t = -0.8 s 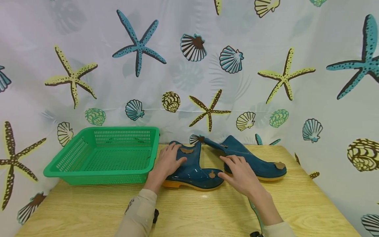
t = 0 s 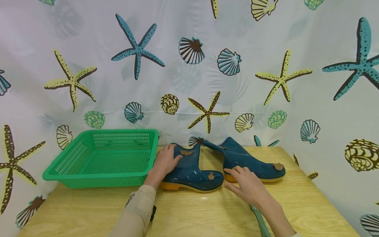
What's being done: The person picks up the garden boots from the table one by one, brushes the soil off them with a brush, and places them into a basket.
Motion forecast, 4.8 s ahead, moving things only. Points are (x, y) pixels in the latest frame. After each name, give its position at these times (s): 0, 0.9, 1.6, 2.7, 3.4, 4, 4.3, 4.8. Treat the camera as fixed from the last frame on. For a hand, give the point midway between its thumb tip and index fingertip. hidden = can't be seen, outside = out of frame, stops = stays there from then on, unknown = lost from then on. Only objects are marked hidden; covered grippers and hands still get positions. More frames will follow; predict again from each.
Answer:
blue rubber boot with orange sole: (187, 171) (187, 171) (187, 170) (187, 169) (188, 167) (188, 166) (188, 164) (184, 163)
left hand: (181, 149) (175, 148) (174, 152) (173, 151) (175, 145) (177, 142) (176, 141) (172, 143)
right hand: (223, 175) (235, 185) (245, 194) (253, 199) (253, 201) (254, 203) stops

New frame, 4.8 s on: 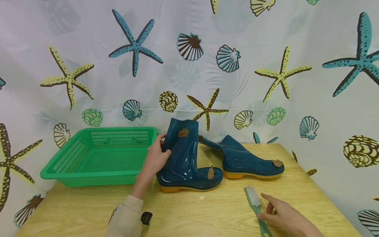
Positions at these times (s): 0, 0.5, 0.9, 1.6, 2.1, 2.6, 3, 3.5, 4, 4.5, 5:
blue rubber boot with orange sole: (184, 161) (179, 163) (178, 163) stops
pale green scrub brush: (257, 211) (257, 211) (258, 211) (262, 211) (261, 209) (263, 206) (263, 202) (261, 196) (260, 191) (259, 185) (254, 183)
left hand: (171, 141) (166, 147) (165, 147) (165, 148) (166, 149) (165, 149) (165, 148) (165, 148) (163, 149) (158, 146) (162, 147)
right hand: (256, 200) (255, 202) (255, 204) (259, 206) (262, 205) (260, 202) (260, 197) (256, 191) (256, 187) (258, 180) (253, 179)

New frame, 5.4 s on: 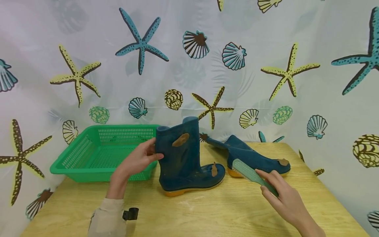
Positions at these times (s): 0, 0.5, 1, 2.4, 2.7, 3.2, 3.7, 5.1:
pale green scrub brush: (256, 178) (249, 170) (241, 162) (214, 143) (212, 143) (211, 143) (205, 146) (201, 150)
right hand: (255, 175) (249, 168) (241, 161) (217, 144) (215, 143) (214, 145) (209, 148) (204, 150)

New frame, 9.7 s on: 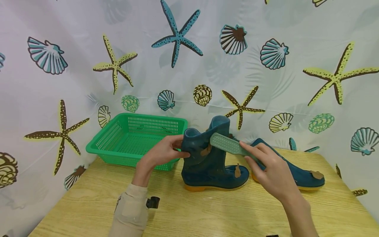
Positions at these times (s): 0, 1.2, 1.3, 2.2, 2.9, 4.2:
pale green scrub brush: (238, 148) (240, 155) (240, 155) (236, 153) (241, 151) (255, 151)
right hand: (241, 150) (243, 156) (244, 156) (239, 154) (246, 152) (257, 152)

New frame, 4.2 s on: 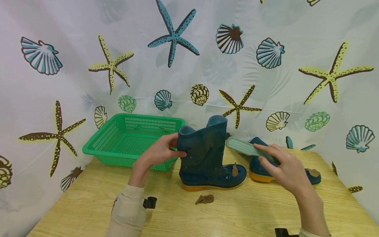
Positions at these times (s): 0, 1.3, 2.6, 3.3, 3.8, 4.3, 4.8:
pale green scrub brush: (252, 150) (253, 160) (254, 167) stops
right hand: (254, 151) (253, 158) (253, 165) stops

